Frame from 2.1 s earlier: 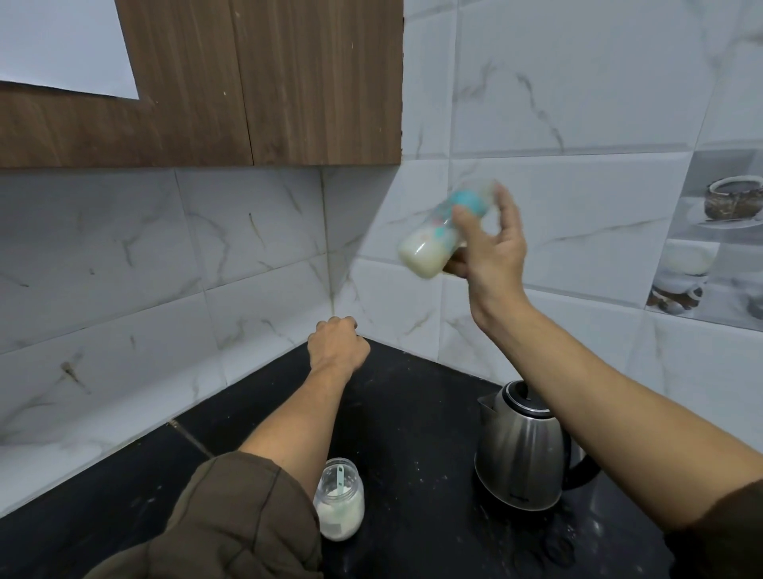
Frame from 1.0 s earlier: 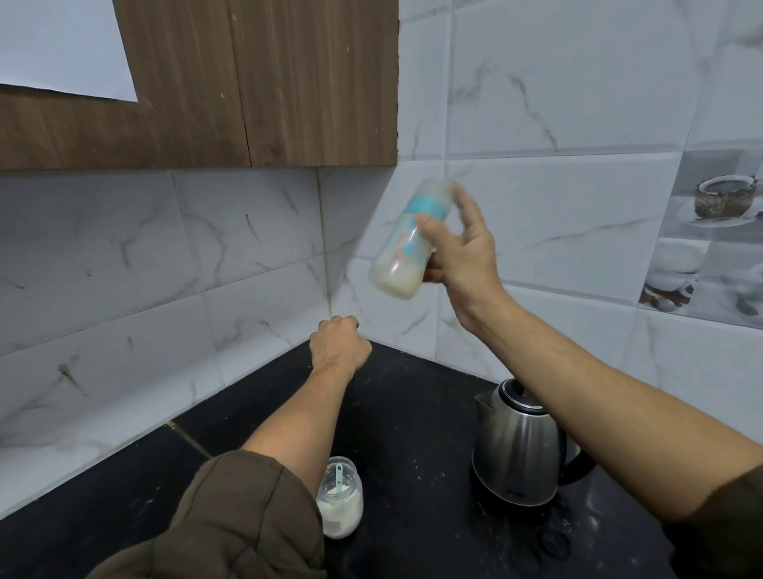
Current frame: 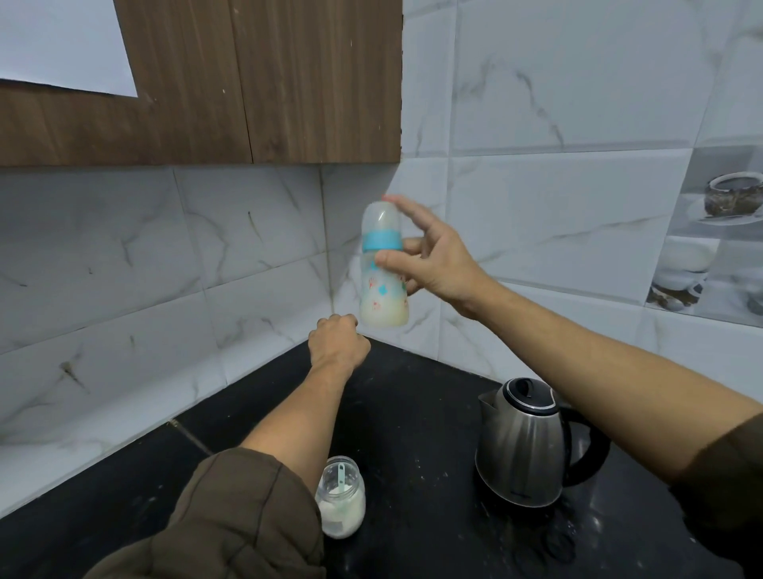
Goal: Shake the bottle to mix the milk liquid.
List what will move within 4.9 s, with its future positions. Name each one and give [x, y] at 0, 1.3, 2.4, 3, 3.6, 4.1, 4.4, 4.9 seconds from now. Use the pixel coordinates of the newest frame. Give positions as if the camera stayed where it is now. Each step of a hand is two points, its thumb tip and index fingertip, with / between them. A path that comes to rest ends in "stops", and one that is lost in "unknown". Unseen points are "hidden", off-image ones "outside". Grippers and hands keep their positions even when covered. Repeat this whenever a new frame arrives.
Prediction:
baby bottle with blue collar: [383, 265] [390, 263] [411, 248] [399, 277] [401, 268] [418, 244] [394, 273] [393, 269]
right hand: [378, 254]/[386, 198] [389, 244]/[403, 199] [416, 224]/[417, 240] [395, 246]/[393, 255] [403, 238]/[404, 241] [432, 217]/[448, 218] [391, 251]/[409, 213] [406, 232]/[424, 216]

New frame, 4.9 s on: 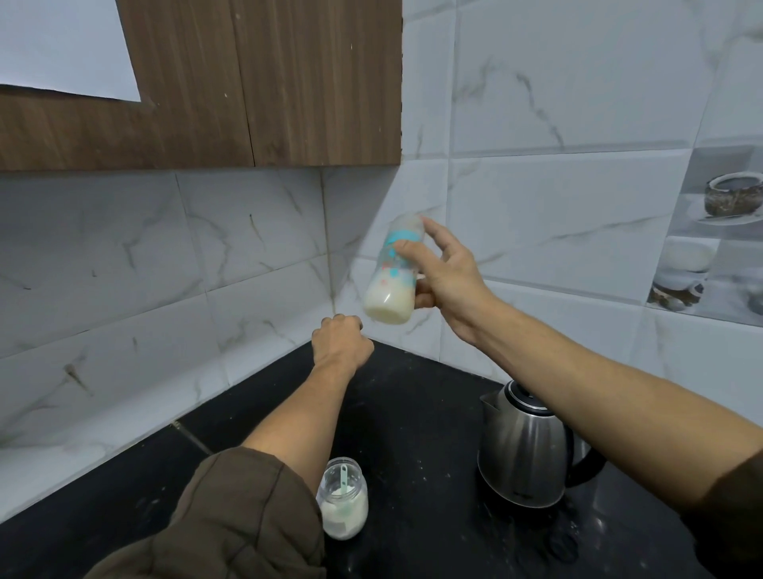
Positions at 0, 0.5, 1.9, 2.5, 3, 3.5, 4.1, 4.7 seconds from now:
baby bottle with blue collar: [395, 271] [419, 244] [409, 256] [387, 304] [398, 302] [409, 253] [390, 281] [409, 245]
right hand: [407, 234]/[425, 218] [427, 215]/[438, 212] [419, 232]/[420, 240] [381, 270]/[376, 267] [394, 263]/[396, 257] [417, 227]/[418, 232] [388, 251]/[391, 240] [419, 220]/[423, 226]

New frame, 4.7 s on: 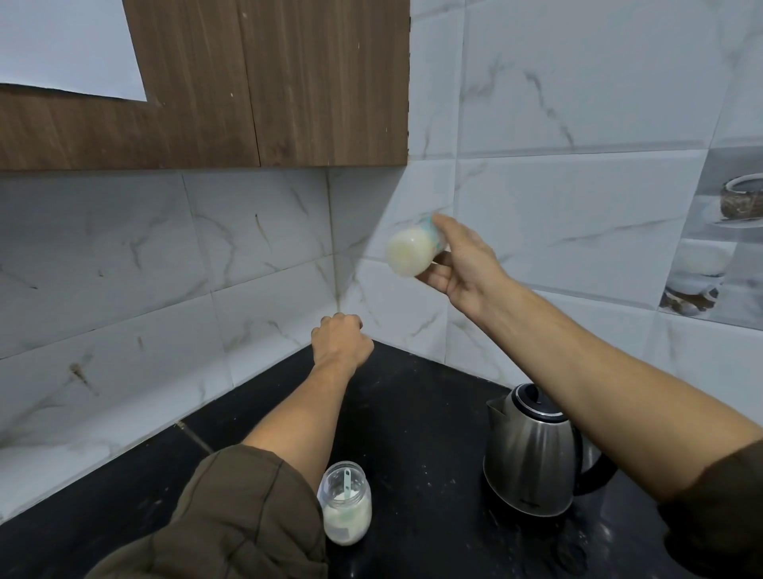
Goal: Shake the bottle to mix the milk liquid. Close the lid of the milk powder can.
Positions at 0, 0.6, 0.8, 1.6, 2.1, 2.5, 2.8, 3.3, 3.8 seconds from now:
baby bottle with blue collar: [416, 247] [405, 271] [411, 261] [430, 359] [443, 446] [443, 483] [442, 488] [427, 484] [427, 484]
lavender jar lid: hidden [317, 491] [317, 491] [317, 491] [317, 491] [317, 491] [317, 491] [317, 491] [290, 490]
left hand: [352, 337]/[356, 326] [351, 341]/[355, 331] [358, 338]/[364, 328] [403, 378]/[408, 359] [438, 471]/[429, 452] [426, 489]/[429, 476] [410, 481]/[429, 471] [343, 400]/[354, 389] [246, 420]/[259, 407]
right hand: [426, 221]/[430, 228] [408, 240]/[408, 241] [416, 230]/[427, 228] [416, 352]/[433, 332] [428, 452]/[443, 420] [435, 499]/[444, 460] [434, 504]/[443, 465] [392, 403]/[396, 387] [298, 478]/[296, 447]

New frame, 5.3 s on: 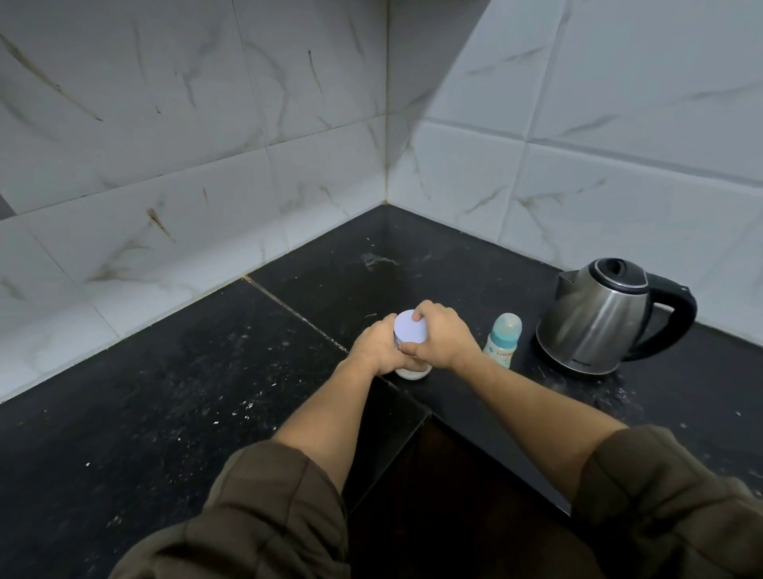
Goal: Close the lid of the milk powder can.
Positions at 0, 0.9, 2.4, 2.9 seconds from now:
clear milk powder jar: [412, 356] [414, 357] [448, 312] [493, 307]
lavender jar lid: [411, 326] [410, 324] [446, 281] [494, 277]
left hand: [422, 367]/[401, 329] [427, 365]/[401, 334] [436, 334]/[416, 288] [454, 300]/[450, 269]
right hand: [402, 347]/[417, 319] [396, 334]/[413, 318] [439, 299]/[458, 285] [485, 299]/[503, 287]

